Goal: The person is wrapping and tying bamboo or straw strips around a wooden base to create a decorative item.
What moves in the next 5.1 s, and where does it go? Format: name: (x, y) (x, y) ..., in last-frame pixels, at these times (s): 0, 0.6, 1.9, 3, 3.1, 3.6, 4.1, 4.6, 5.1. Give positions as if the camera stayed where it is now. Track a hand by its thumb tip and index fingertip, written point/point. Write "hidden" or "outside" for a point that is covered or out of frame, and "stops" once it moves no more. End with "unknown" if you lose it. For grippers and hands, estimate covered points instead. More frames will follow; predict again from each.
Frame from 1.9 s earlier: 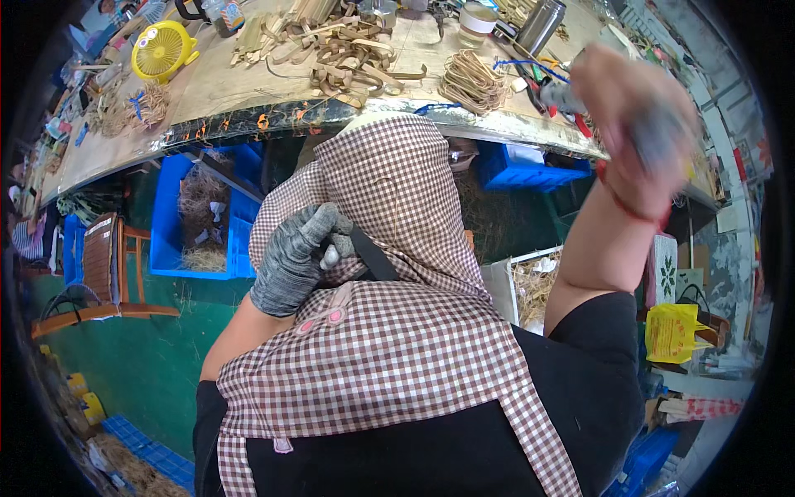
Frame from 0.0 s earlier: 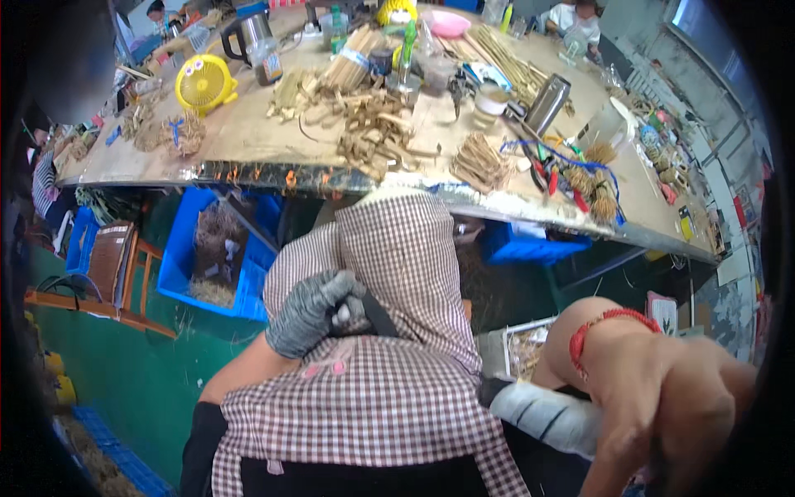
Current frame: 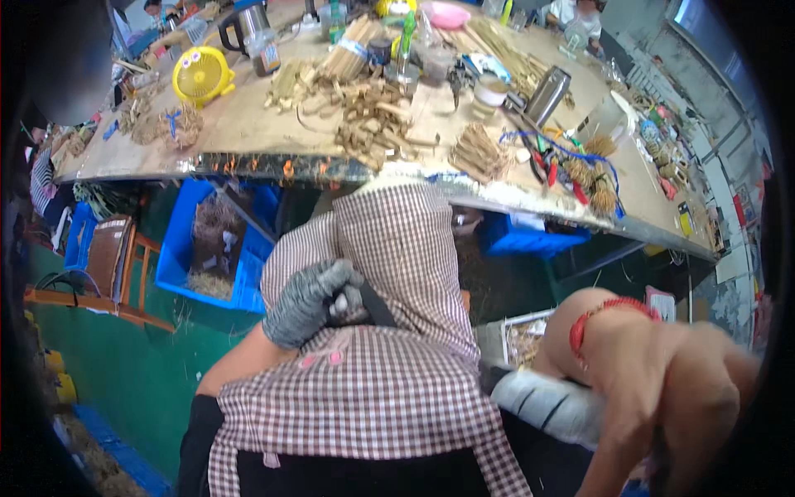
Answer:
small knife with wrapped handle: (542, 405) (579, 368) (492, 157) (427, 123) (422, 124) (465, 174) (465, 229) (476, 246) (443, 167)
left hand: (341, 260)/(358, 283) (341, 260)/(356, 285) (258, 231)/(251, 226) (261, 271)/(258, 271) (247, 277)/(244, 277) (258, 276)/(250, 286) (261, 267)/(260, 265) (281, 259)/(281, 257) (329, 285)/(331, 279)

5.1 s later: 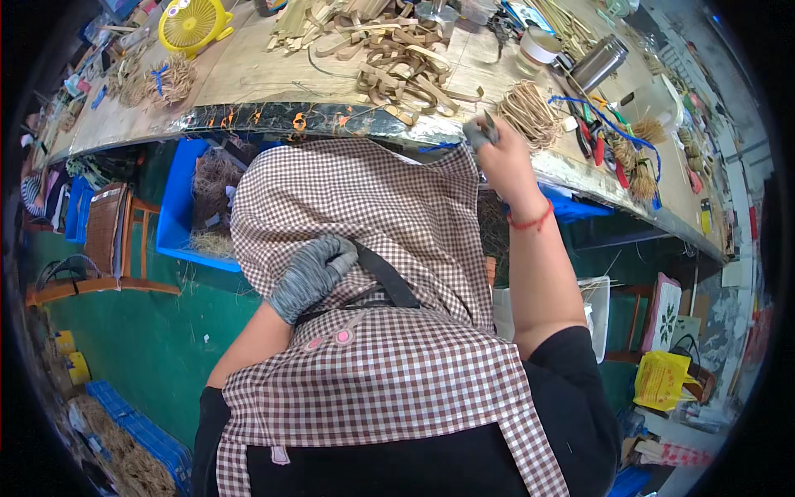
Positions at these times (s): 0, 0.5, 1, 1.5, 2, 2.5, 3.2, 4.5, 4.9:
small knife with wrapped handle: (489, 129) (483, 183) (477, 197) (468, 216) (455, 242) (429, 256) (428, 259) hidden hidden
curved bamboo strip: hidden hidden (458, 100) (412, 204) (378, 244) (380, 249) (381, 249) (392, 241) (388, 245)
left hand: (352, 259)/(353, 250) (357, 265)/(357, 256) (338, 229)/(333, 199) (391, 201)/(397, 193) (414, 268)/(417, 239) (408, 267)/(411, 250) (413, 272)/(413, 250) (416, 252)/(417, 242) (417, 265)/(423, 238)
right hand: (473, 134)/(470, 129) (477, 190)/(483, 175) (468, 121)/(465, 106) (421, 228)/(413, 214) (426, 248)/(423, 231) (421, 266)/(421, 250) (418, 269)/(421, 253) (423, 260)/(423, 247) (420, 261)/(413, 242)

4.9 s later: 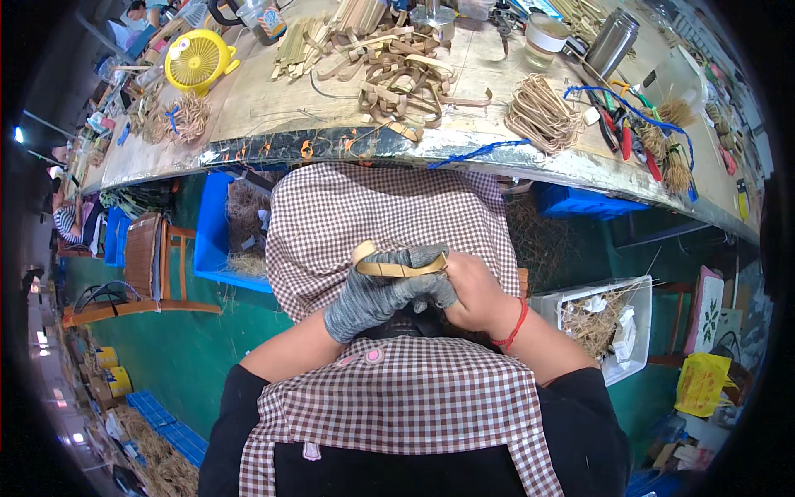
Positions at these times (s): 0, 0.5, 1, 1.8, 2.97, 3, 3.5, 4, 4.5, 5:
small knife with wrapped handle: hidden hidden hidden (457, 286) (445, 273) (445, 273) (446, 274) (446, 265) hidden hidden
curved bamboo strip: (397, 270) (447, 256) (422, 246) (400, 247) (393, 269) (393, 269) (397, 271) (395, 271) (432, 258) (453, 256)
left hand: (427, 289)/(434, 260) (428, 292)/(433, 256) (438, 255)/(450, 246) (404, 246)/(398, 222) (423, 299)/(430, 275) (423, 300)/(429, 274) (422, 290)/(441, 276) (423, 287)/(431, 252) (403, 274)/(409, 246) (435, 292)/(434, 248)
right hand: (433, 284)/(424, 265) (435, 277)/(431, 264) (423, 287)/(420, 281) (425, 287)/(434, 269) (431, 284)/(435, 264) (431, 284)/(435, 264) (433, 283)/(437, 265) (439, 281)/(439, 260) (472, 251)/(477, 241) (434, 288)/(429, 278)

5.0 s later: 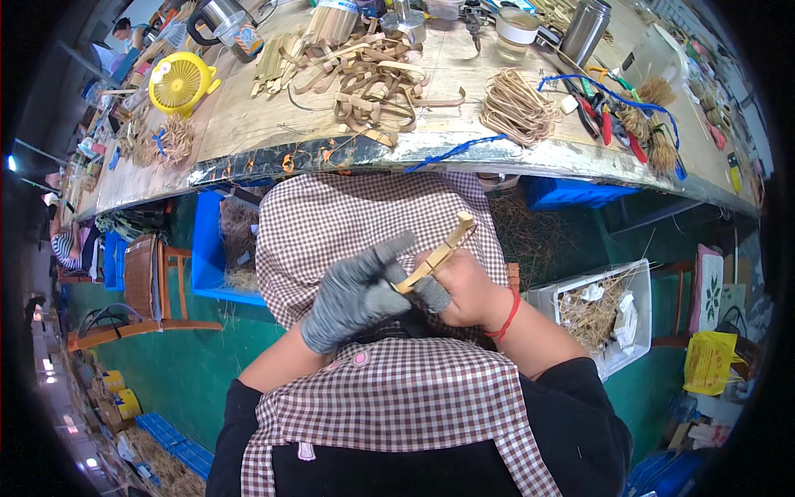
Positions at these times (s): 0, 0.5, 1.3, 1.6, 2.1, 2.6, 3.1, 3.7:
small knife with wrapped handle: hidden hidden (457, 278) (434, 278) (432, 280) (427, 282) (432, 290) (432, 290)
curved bamboo strip: (435, 257) (388, 247) (379, 283) stops
left hand: (417, 294)/(416, 251) (388, 234)/(389, 217) (411, 296)/(414, 272) (408, 293)/(412, 276) (409, 295)/(413, 278) (405, 294)/(410, 281) (407, 311)/(418, 290) (407, 314)/(419, 289)
right hand: (419, 290)/(414, 280) (412, 311)/(409, 304) (422, 289)/(424, 270) (426, 285)/(423, 261) (432, 286)/(422, 265) (434, 288)/(420, 267) (430, 294)/(423, 277) (423, 295)/(423, 275)

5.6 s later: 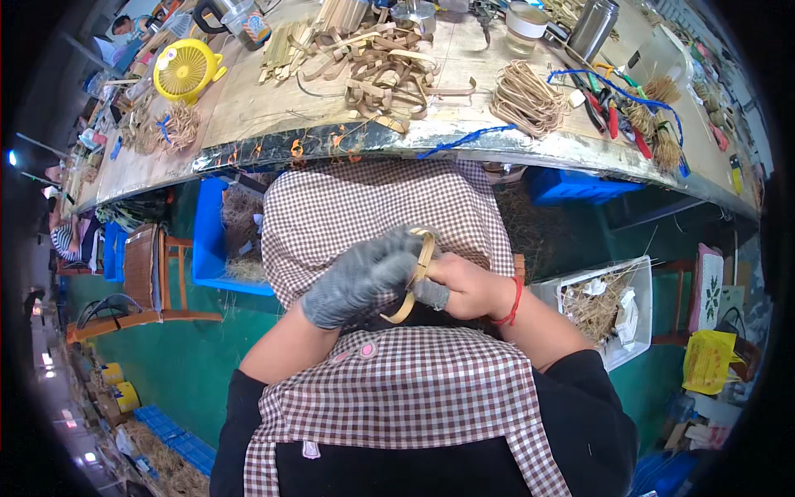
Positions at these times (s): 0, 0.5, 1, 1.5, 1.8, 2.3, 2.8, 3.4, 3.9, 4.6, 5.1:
small knife with wrapped handle: hidden (413, 305) (462, 246) (476, 229) (479, 221) (508, 208) (483, 227) (471, 239) (500, 224) (444, 267) (431, 276)
curved bamboo strip: (420, 271) (368, 239) (390, 273) (357, 240) (353, 241) (339, 242) (388, 283) (387, 298) (364, 266) (374, 292) (377, 298)
thin curved bamboo strip: hidden hidden hidden (428, 233) (430, 230) (458, 211) (437, 239) (436, 264) (460, 241) (362, 281) (367, 286)
left hand: (412, 273)/(423, 242) (362, 209)/(369, 202) (404, 247)/(407, 251) (356, 234)/(364, 211) (342, 229)/(350, 218) (321, 215)/(332, 207) (410, 242)/(417, 238) (425, 261)/(417, 283) (397, 254)/(388, 230) (409, 285)/(422, 272) (403, 297)/(423, 283)
right hand: (418, 288)/(404, 280) (400, 327)/(410, 309) (449, 253)/(435, 236) (462, 232)/(460, 219) (474, 221)/(476, 210) (498, 208)/(501, 198) (474, 227)/(476, 216) (469, 234)/(468, 225) (476, 226)/(482, 225) (427, 276)/(431, 261) (440, 284)/(425, 265)

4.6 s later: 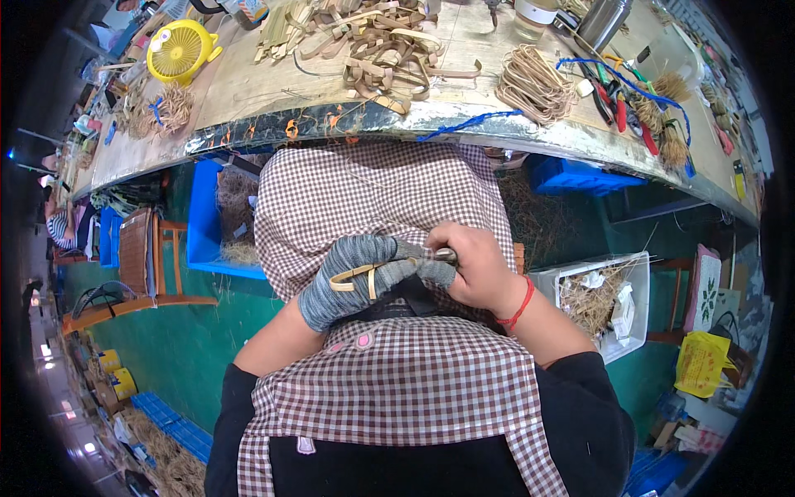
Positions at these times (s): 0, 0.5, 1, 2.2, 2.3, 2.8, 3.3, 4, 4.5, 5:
small knife with wrapped handle: (443, 256) (430, 265) (430, 266) hidden hidden hidden (422, 283) (421, 268) (444, 260) (470, 249)
curved bamboo strip: (370, 281) (373, 287) (373, 288) (391, 278) (360, 273) (363, 261) (388, 244) (380, 246) (376, 250) (397, 263)
thin curved bamboo strip: (358, 270) (363, 274) (363, 275) (389, 250) (424, 243) (439, 263) (404, 246) (407, 255) (411, 255) (400, 292)
left hand: (407, 274)/(420, 261) (400, 286)/(421, 272) (404, 286)/(418, 271) (402, 260)/(404, 254) (385, 245)/(392, 236) (411, 267)/(415, 231) (410, 241)/(413, 227) (400, 236)/(399, 221) (397, 240)/(396, 228) (420, 260)/(416, 257)
right hand: (425, 265)/(431, 249) (438, 273)/(423, 254) (436, 271)/(423, 254) (433, 269)/(430, 249) (452, 251)/(455, 237) (422, 283)/(430, 273) (409, 310)/(411, 295) (400, 290)/(411, 274) (402, 296)/(414, 279) (444, 248)/(434, 223)

